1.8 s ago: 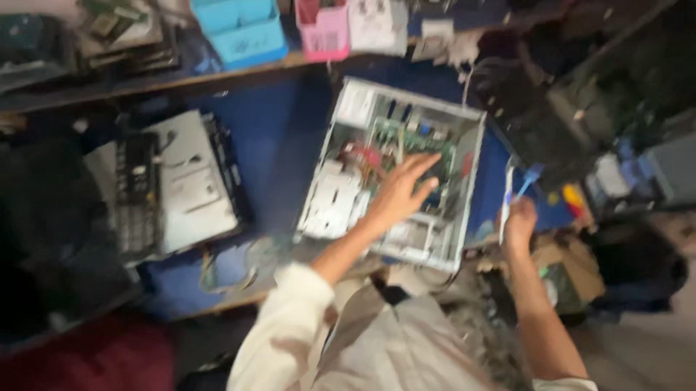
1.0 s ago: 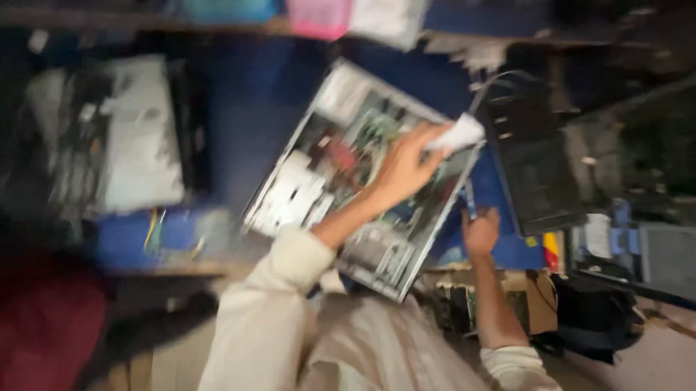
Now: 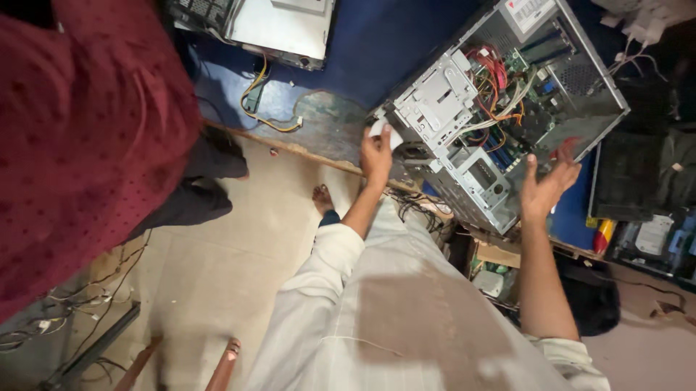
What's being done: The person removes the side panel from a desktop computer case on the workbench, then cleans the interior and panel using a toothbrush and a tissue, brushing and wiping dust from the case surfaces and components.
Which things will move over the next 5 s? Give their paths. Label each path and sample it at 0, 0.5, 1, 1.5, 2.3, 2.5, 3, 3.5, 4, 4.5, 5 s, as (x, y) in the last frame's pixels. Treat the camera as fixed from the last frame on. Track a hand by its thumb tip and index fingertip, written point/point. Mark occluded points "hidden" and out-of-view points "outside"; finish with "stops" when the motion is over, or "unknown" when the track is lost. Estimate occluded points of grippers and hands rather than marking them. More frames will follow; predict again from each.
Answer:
white tissue: (385, 133) (378, 139) (394, 126) (375, 136) (409, 131) (395, 120) (392, 140) (445, 103) (380, 100) outside (384, 97)
left hand: (388, 122)/(382, 124) (381, 127)/(373, 129) (405, 135)/(393, 121) (376, 132)/(368, 130) (409, 139)/(408, 130) (380, 109)/(379, 96) (391, 95)/(389, 86) (395, 94)/(389, 79) (349, 63)/(355, 65) (382, 108)/(380, 100) (374, 83)/(376, 69)
right hand: (529, 156)/(562, 149) (526, 160)/(555, 154) (523, 161)/(545, 157) (521, 164)/(542, 157) (422, 156)/(416, 130) (414, 143)/(403, 117) (412, 151)/(397, 128) (465, 99)/(452, 97) (394, 126)/(380, 106) (489, 11)/(488, 3) (396, 127)/(383, 102)

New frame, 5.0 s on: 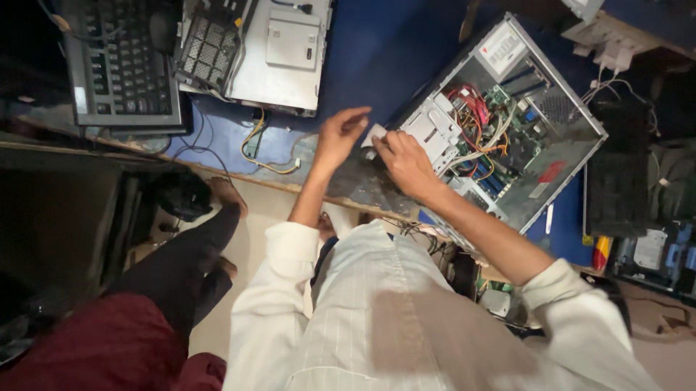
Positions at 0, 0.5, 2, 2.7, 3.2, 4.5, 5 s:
white tissue: (375, 136) (374, 145) (351, 151) (358, 144) (357, 151) (347, 148) (354, 159)
left hand: (365, 122)/(367, 110) (377, 112)/(384, 105) (341, 155)/(353, 146) (356, 145)/(361, 139) (355, 149)/(361, 140) (344, 148)/(350, 137) (353, 157)/(356, 146)
right hand: (389, 162)/(375, 140) (386, 171)/(383, 158) (421, 188)/(428, 176) stops

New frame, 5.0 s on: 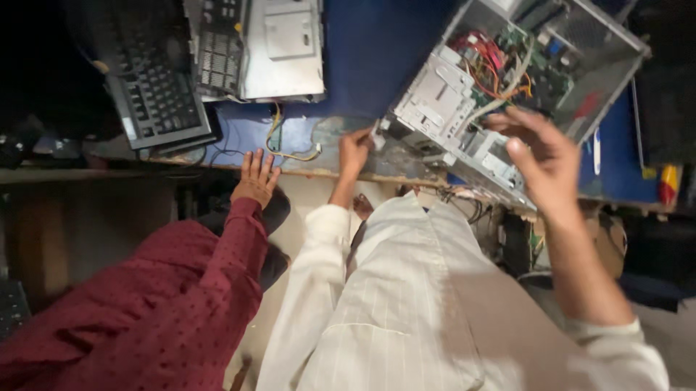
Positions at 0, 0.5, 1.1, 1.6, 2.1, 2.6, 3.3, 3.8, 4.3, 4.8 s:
white tissue: (375, 135) (375, 125) (381, 122) (349, 134) (376, 142) (378, 132) stops
left hand: (373, 133)/(375, 121) (376, 127)/(379, 113) (380, 134)/(385, 123) (351, 131)/(343, 127) (377, 128)/(376, 123) (377, 133)/(378, 125) (372, 143)/(379, 128) (382, 127)/(372, 118) (372, 138)/(367, 129) (379, 133)/(372, 121)
right hand: (510, 144)/(510, 113) (479, 159)/(484, 148) (480, 155)/(478, 155) (477, 155)/(477, 155) (475, 157)/(474, 156) (475, 158)/(475, 157) stops

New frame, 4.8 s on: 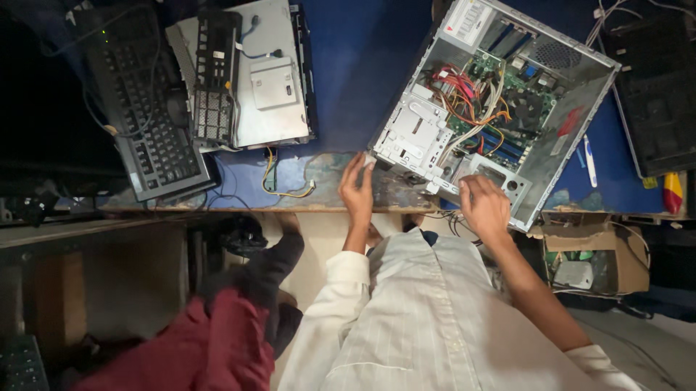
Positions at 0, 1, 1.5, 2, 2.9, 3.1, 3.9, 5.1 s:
white tissue: (368, 160) (366, 164) (366, 179) (359, 174) (362, 177) (363, 170) (388, 170) (380, 172)
left hand: (369, 166)/(362, 155) (369, 170)/(363, 164) (367, 184)/(361, 182) (358, 179)/(352, 176) (358, 173)/(359, 161) (355, 166)/(355, 154) (383, 158)/(373, 164) (373, 159)/(362, 168)

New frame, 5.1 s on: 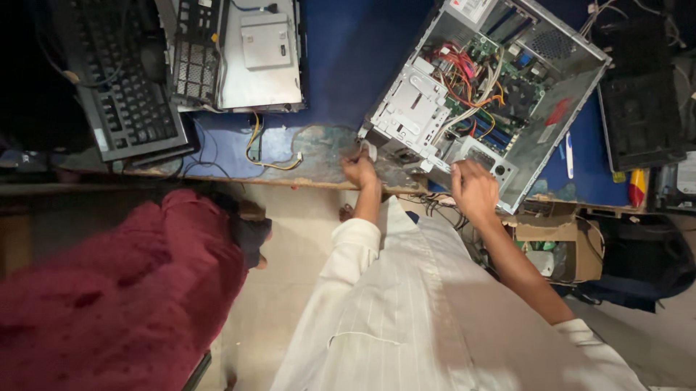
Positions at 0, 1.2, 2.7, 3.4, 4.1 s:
white tissue: (368, 151) (346, 136) (358, 128) (349, 139) (341, 118)
left hand: (362, 137)/(350, 145) (346, 130)/(337, 126) (351, 136)/(353, 129) (349, 133)/(349, 128) (331, 130)/(317, 125)

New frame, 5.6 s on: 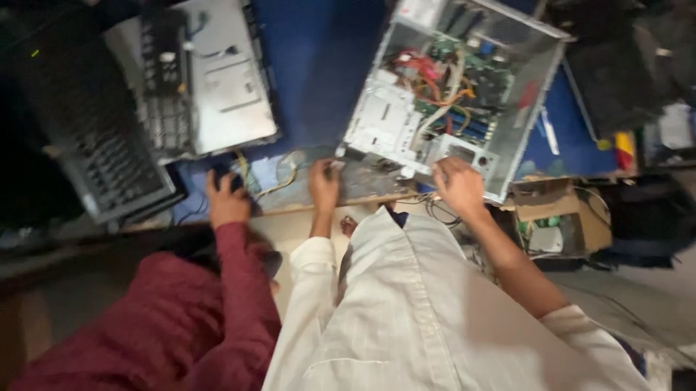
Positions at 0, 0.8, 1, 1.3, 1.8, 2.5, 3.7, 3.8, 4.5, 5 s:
white tissue: (337, 166) (330, 176) (327, 176) (342, 152) (337, 156) (341, 157) (321, 179) (311, 181) (302, 181) hidden
small blue razor-shaped tool: (541, 127) (561, 121) (566, 119) (572, 117) (466, 159) (449, 157) (353, 174) (354, 175) (356, 180) (357, 181)
left hand: (337, 163)/(332, 155) (330, 179)/(324, 172) (328, 180)/(321, 173) (346, 157)/(339, 150) (340, 168)/(332, 156) (344, 161)/(334, 149) (320, 181)/(317, 165) (314, 181)/(308, 170) (311, 172)/(306, 174) (327, 180)/(331, 173)
right hand: (434, 168)/(438, 167) (526, 123)/(532, 120) (520, 120)/(528, 118) (554, 118)/(555, 113) (456, 160)/(463, 158) (446, 166)/(453, 159) (346, 171)/(345, 164) (347, 171)/(346, 166) (353, 172)/(347, 174) (353, 180)/(352, 174)

